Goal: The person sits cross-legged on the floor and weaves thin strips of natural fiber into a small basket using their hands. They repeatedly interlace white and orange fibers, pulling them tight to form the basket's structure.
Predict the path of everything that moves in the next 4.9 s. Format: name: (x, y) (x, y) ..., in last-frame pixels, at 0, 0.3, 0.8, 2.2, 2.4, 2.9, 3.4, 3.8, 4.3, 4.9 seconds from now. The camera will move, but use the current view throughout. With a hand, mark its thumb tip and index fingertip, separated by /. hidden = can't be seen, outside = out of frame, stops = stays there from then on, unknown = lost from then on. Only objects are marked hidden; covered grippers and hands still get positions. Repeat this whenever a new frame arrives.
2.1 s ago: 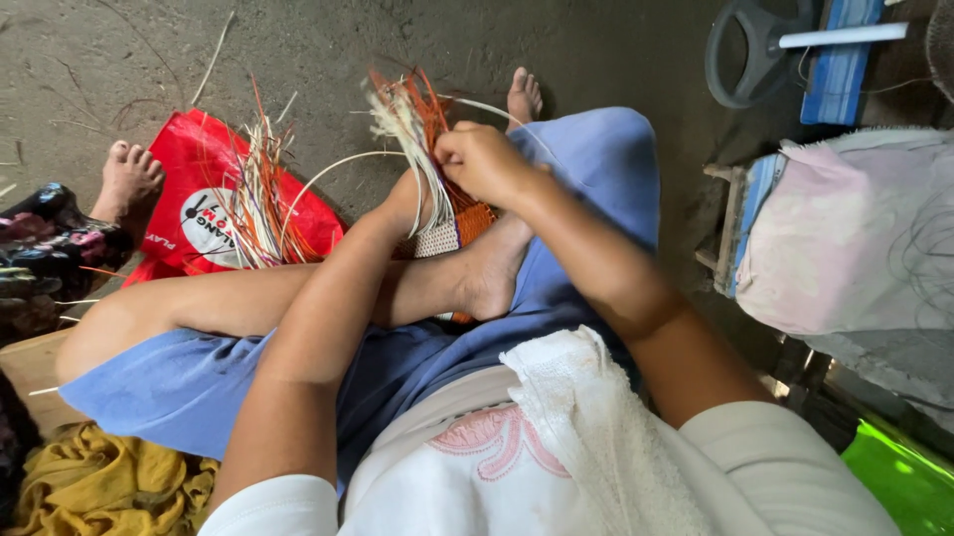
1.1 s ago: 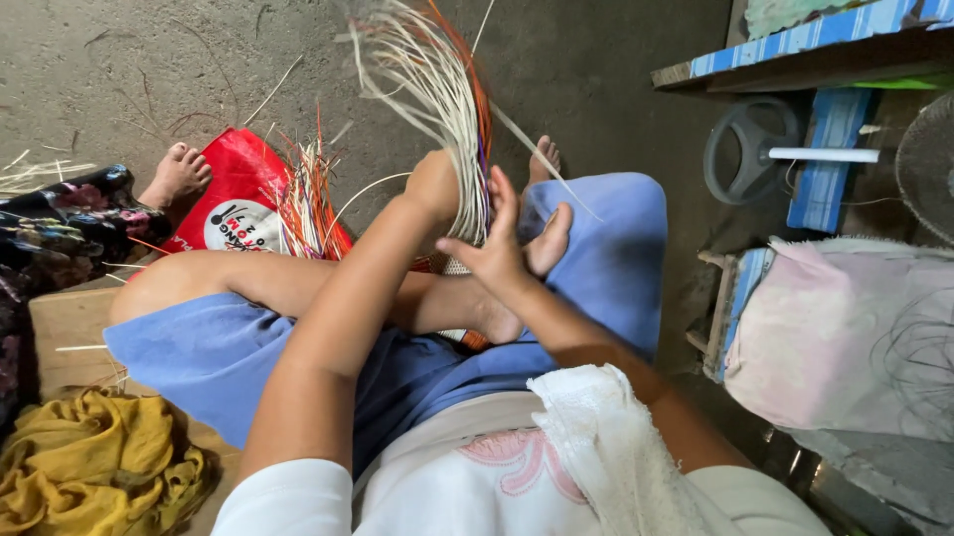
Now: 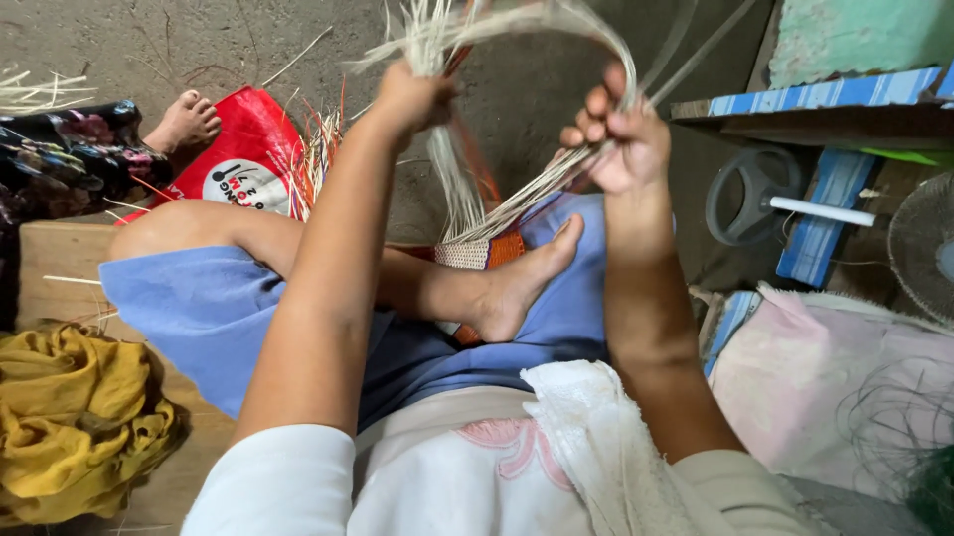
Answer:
partly woven white and orange fiber basket: (483, 253) (484, 261) (491, 275) (489, 252) (486, 255) (482, 258) (476, 258) (478, 256) (484, 256) (487, 256)
left hand: (464, 91)/(455, 73) (525, 86)/(510, 83) (367, 34)/(303, 5) (532, 316)/(524, 259) (517, 325)/(521, 270) (473, 219)/(445, 219) (410, 111)/(374, 101) (465, 210)/(425, 185) (509, 232)/(491, 229) (506, 221)/(489, 223)
right hand: (607, 130)/(601, 89) (657, 60)/(655, 25) (738, 327)/(752, 325) (566, 340)/(536, 329) (536, 208)/(544, 205) (474, 153)/(480, 159) (522, 161)/(514, 169) (498, 222)/(497, 213) (470, 133)/(469, 137) (509, 223)/(506, 227)

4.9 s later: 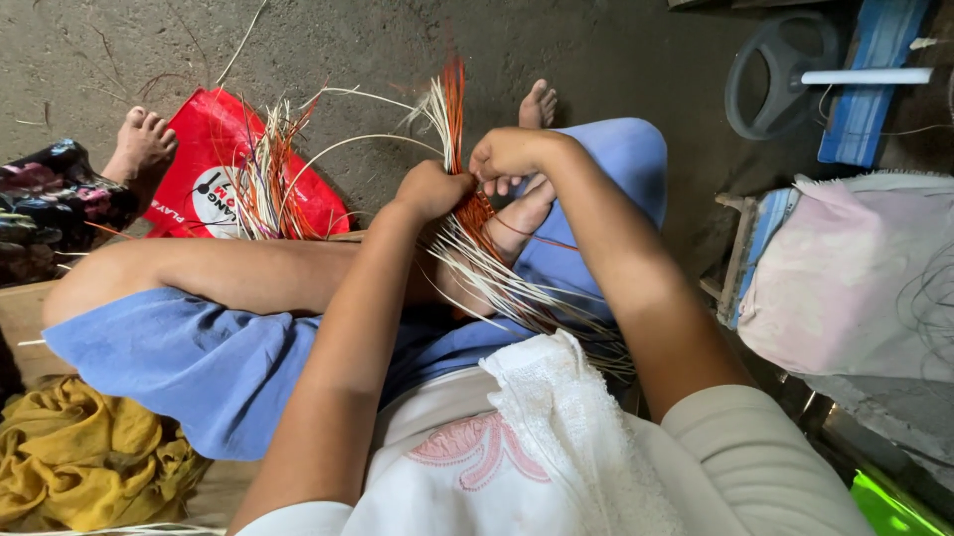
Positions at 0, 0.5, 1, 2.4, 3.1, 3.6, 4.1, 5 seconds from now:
partly woven white and orange fiber basket: (464, 220) (463, 222) (465, 218) (468, 222) (470, 219) (468, 223) (467, 225) (474, 240)
left hand: (471, 180)/(458, 185) (469, 180)/(455, 182) (479, 184)/(461, 188) (483, 202)/(481, 200) (484, 199)/(482, 196) (480, 204)/(478, 197) (438, 220)/(450, 201) (477, 197)/(489, 199)
right hand: (480, 179)/(478, 184) (472, 182)/(477, 186) (485, 187)/(482, 183) (559, 68)/(552, 53) (592, 67)/(591, 53) (500, 180)/(495, 172) (508, 195)/(512, 199) (621, 261)/(609, 273)

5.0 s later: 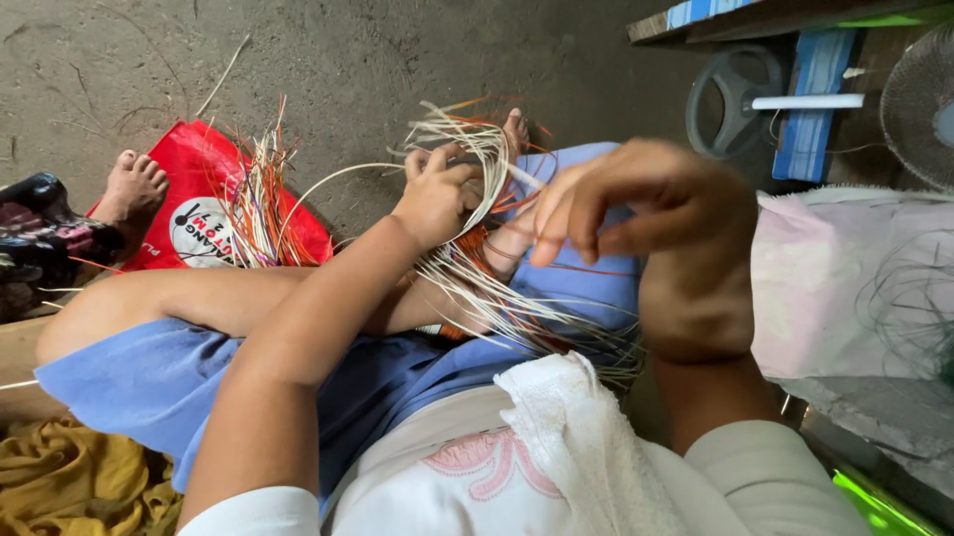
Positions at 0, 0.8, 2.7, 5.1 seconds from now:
left hand: (458, 209)/(469, 211) (454, 209)/(455, 212) (477, 217)/(478, 211) (478, 212)/(480, 209)
right hand: (600, 243)/(589, 258) (610, 5)/(575, 17) (596, 41)/(549, 53) unknown

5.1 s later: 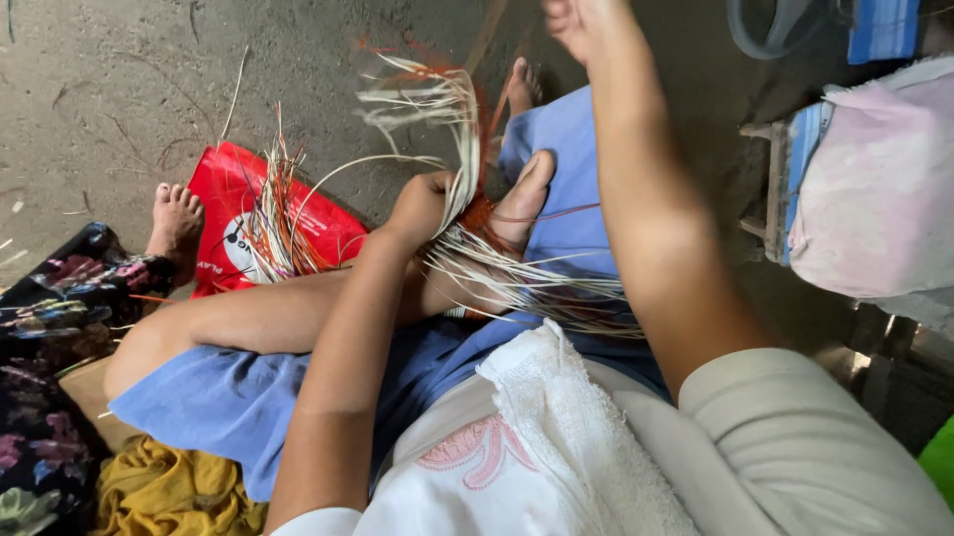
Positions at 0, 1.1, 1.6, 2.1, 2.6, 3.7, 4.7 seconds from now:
partly woven white and orange fiber basket: (461, 229) (440, 224) (439, 209) (415, 226) (410, 205) (402, 191) (370, 189)
left hand: (473, 201)/(475, 198) (384, 172)/(395, 159) (421, 192)/(423, 192) (389, 150)/(421, 193) (376, 221)/(368, 218) (350, 215)/(344, 213) (89, 287)/(81, 262)

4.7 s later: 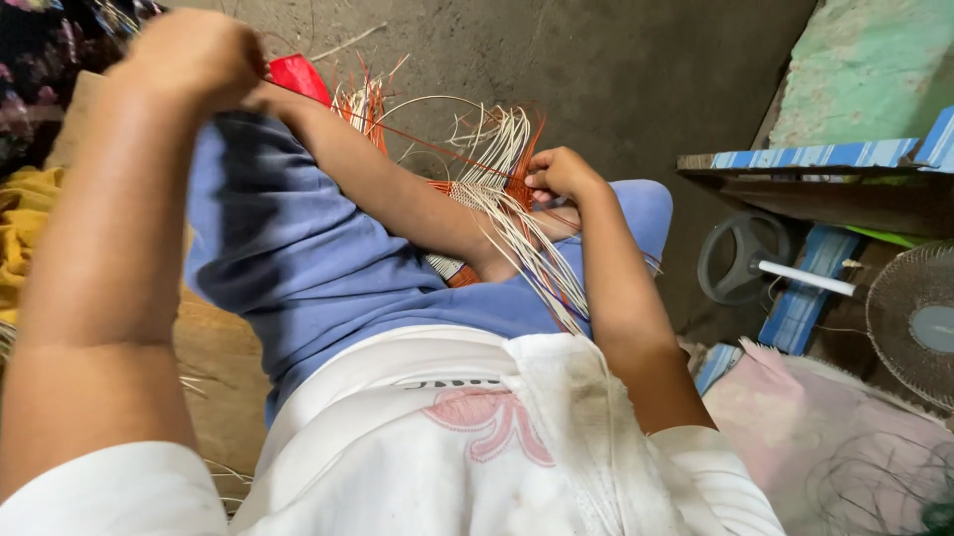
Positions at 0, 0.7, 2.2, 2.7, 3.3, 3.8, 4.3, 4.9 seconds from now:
partly woven white and orange fiber basket: (489, 194) (497, 183) (489, 214) (503, 231) (500, 234) (493, 228) (494, 222) (505, 219)
left hand: (254, 101)/(257, 82) (125, 101)/(117, 119) (464, 209)/(468, 202) (471, 215)/(470, 205) (485, 226)/(476, 200) (479, 217)/(476, 197) (471, 209)/(470, 191) (485, 213)/(482, 193)
right hand: (529, 182)/(523, 177) (528, 186)/(528, 176) (478, 224)/(489, 228) (502, 184)/(493, 187) (489, 199)/(493, 198) (486, 228)/(490, 223) (489, 225)/(494, 227) (517, 134)/(516, 138)

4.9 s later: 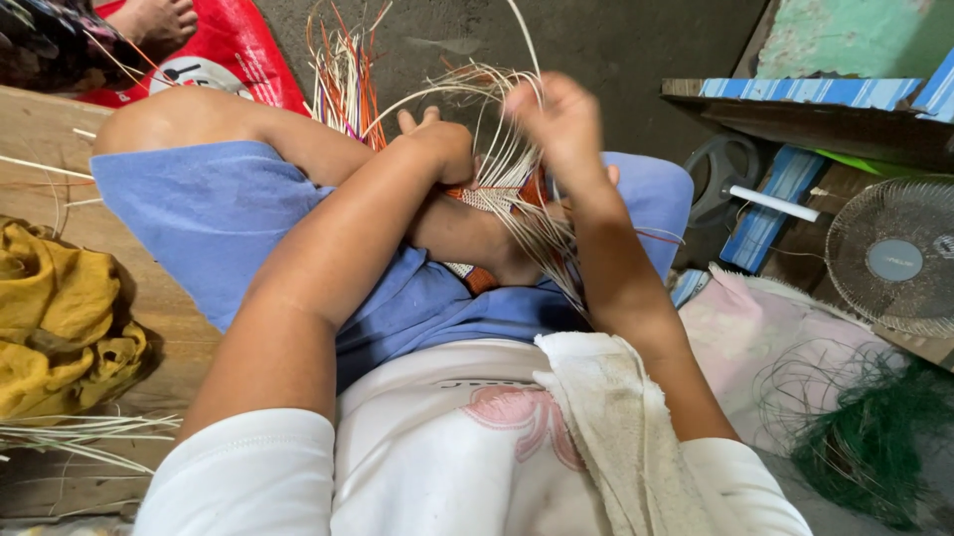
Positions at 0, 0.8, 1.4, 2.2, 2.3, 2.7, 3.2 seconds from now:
left hand: (474, 186)/(465, 156) (461, 177)/(455, 165) (459, 181)/(457, 170) (474, 166)/(462, 155) (469, 169)/(459, 155) stops
right hand: (516, 95)/(512, 98) (469, 191)/(469, 188) (481, 194)/(489, 193) (478, 166)/(486, 162) (480, 175)/(487, 172) (486, 179)/(488, 171) (482, 191)/(498, 193)

